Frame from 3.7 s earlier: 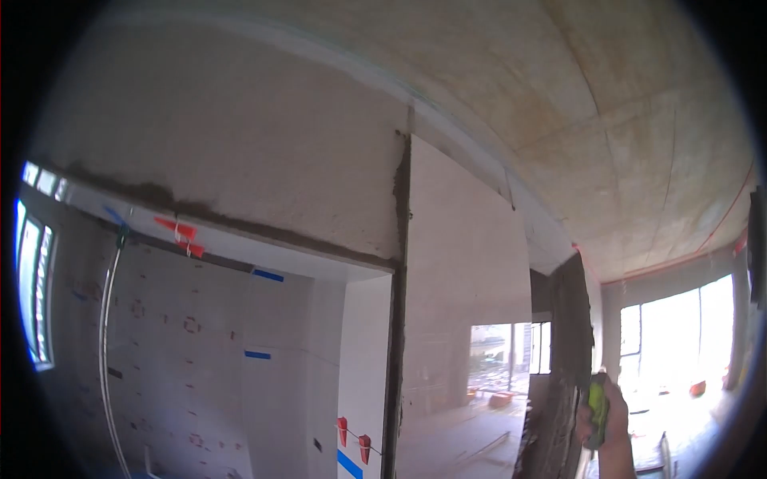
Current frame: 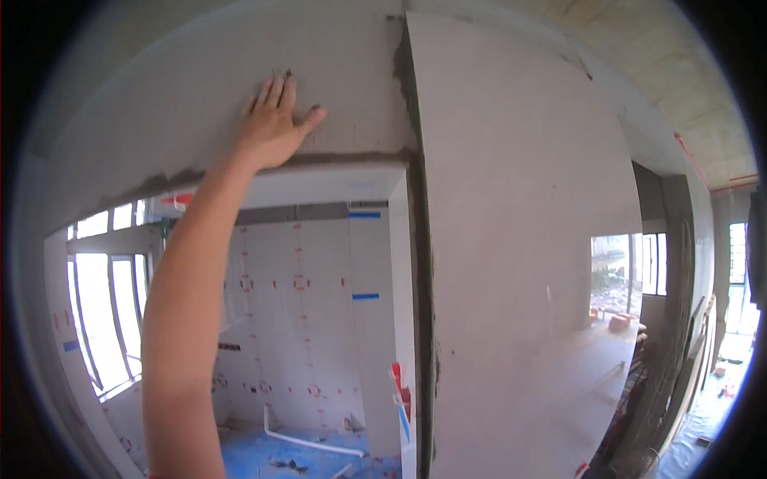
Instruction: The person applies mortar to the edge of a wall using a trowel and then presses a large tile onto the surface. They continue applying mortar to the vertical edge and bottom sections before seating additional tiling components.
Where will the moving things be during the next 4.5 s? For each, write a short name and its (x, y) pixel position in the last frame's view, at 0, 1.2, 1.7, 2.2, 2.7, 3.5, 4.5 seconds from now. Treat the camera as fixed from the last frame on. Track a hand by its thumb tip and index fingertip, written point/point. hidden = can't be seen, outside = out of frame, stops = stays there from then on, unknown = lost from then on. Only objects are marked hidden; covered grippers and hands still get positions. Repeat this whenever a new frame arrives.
left hand: (319, 110)/(287, 76) outside outside/(434, 478) outside outside outside unknown

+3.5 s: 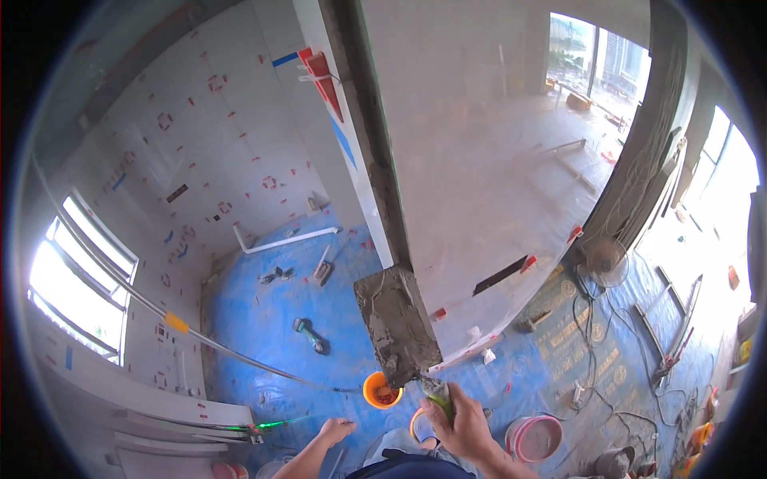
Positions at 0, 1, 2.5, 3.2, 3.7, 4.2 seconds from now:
rectangular trowel with green handle: (403, 338) (466, 409) (477, 316) (470, 345) (468, 349) (474, 325)
left hand: (355, 424)/(352, 427) (364, 453)/(361, 451) (351, 448)/(354, 452) (336, 407)/(334, 401) (330, 417)/(330, 414) (329, 435)/(327, 434)
right hand: (426, 404)/(438, 399) (492, 437)/(488, 441) (501, 352)/(519, 338) (465, 398)/(486, 396) (479, 386)/(496, 376) (488, 364)/(509, 352)

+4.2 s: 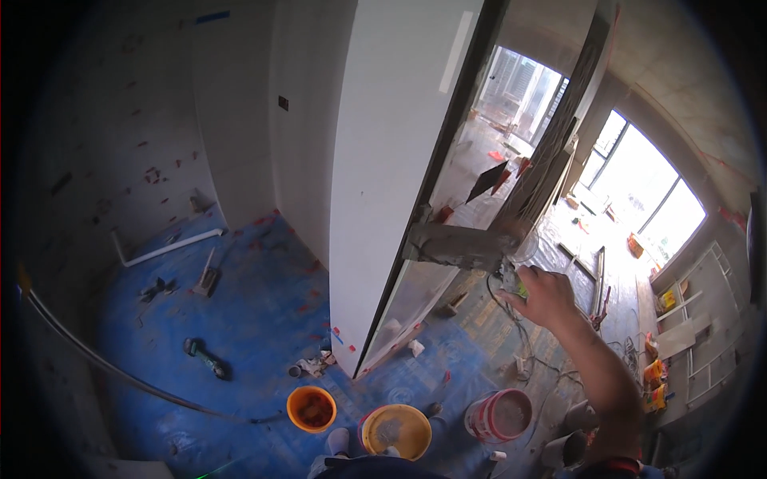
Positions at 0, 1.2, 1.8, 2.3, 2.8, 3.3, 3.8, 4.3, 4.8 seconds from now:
rectangular trowel with green handle: (467, 250) (381, 285) outside outside (580, 457) (574, 457) (578, 448) (553, 418) (512, 385)
left hand: outside (241, 444)/(241, 439) (283, 433)/(282, 435) (351, 437)/(348, 436) (389, 475)/outside outside outside outside outside
right hand: (503, 293)/(523, 270) (409, 341)/(402, 351) outside outside (577, 464)/(579, 468) (577, 463)/(578, 463) (584, 449)/(588, 449) (567, 434)/(568, 429) (542, 373)/(542, 358)

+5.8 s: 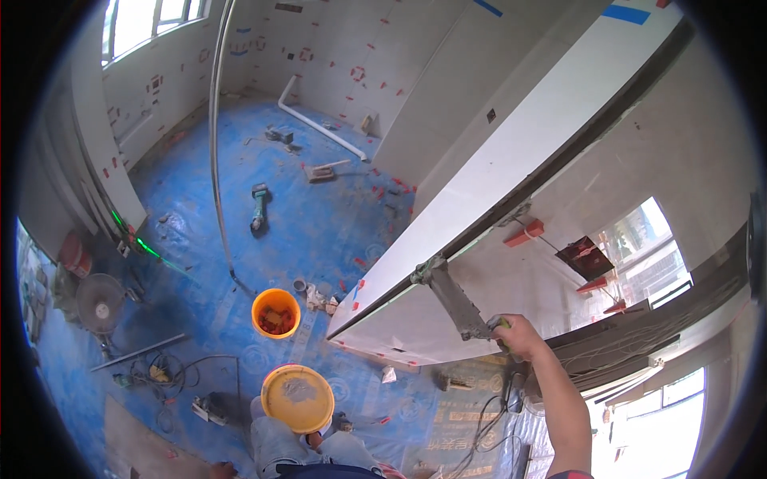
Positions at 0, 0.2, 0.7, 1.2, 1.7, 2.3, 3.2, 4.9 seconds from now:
rectangular trowel with green handle: (458, 304) (472, 303) (506, 307) (522, 280) (498, 308) (575, 272) (443, 331) (414, 271)
left hand: (231, 460)/(232, 466) (219, 452)/(222, 457) (222, 444)/(226, 450) (224, 447)/(228, 454) (229, 443)/(230, 442) (218, 435)/(219, 440) (191, 440)/(192, 443) (162, 396)/(163, 397)
right hand: (492, 333)/(490, 333) (508, 332)/(504, 332) (533, 342)/(529, 342) (550, 317)/(551, 318) (513, 353)/(514, 353) (577, 335)/(579, 334) (449, 365)/(454, 364) (387, 319)/(396, 320)

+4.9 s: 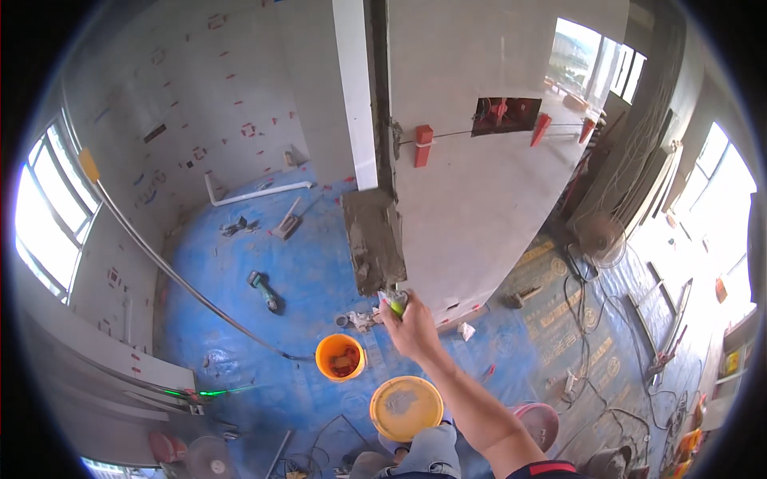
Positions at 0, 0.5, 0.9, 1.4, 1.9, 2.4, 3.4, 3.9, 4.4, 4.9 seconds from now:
rectangular trowel with green handle: (376, 249) (389, 307) (417, 321) (437, 294) (425, 309) (423, 303) (430, 315) (419, 243) (405, 230) (403, 204)
right hand: (386, 302)/(397, 296) (399, 343)/(405, 337) (433, 355)/(444, 346) (462, 327)/(472, 315) (415, 353)/(431, 350) (423, 347)/(440, 340) (436, 347)/(442, 335) (426, 281)/(428, 270) (420, 270)/(423, 265) (415, 250)/(416, 244)

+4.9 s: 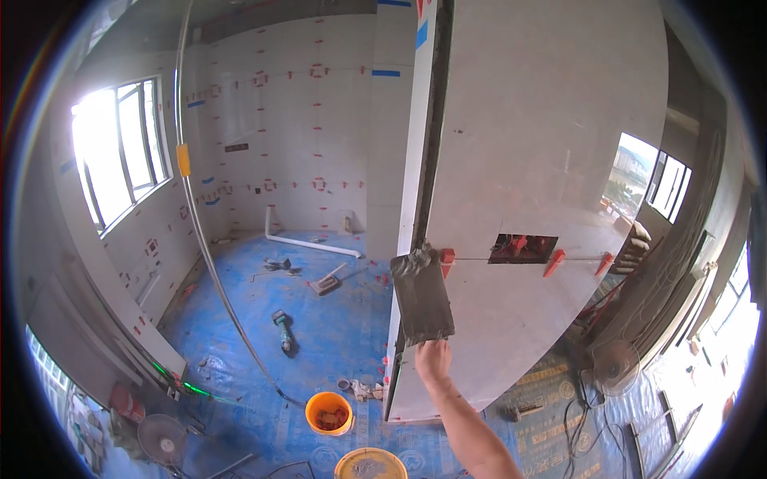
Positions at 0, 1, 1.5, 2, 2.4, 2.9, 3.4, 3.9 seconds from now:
rectangular trowel with green handle: (424, 301) (397, 464) (400, 427) (427, 399) (428, 388) (433, 404) (432, 372) (477, 393)
left hand: outside (248, 429)/(246, 427) (371, 327)/(378, 314) (411, 324)/(401, 310) (420, 320)/(426, 304) (419, 312)/(421, 300) (420, 312)/(419, 295) (414, 311)/(418, 298)
right hand: (423, 341)/(425, 336) outside (399, 453)/(415, 450) (414, 431)/(428, 433) (411, 423)/(424, 437) (428, 438)/(435, 436) (444, 398)/(451, 396) (460, 421)/(473, 417)

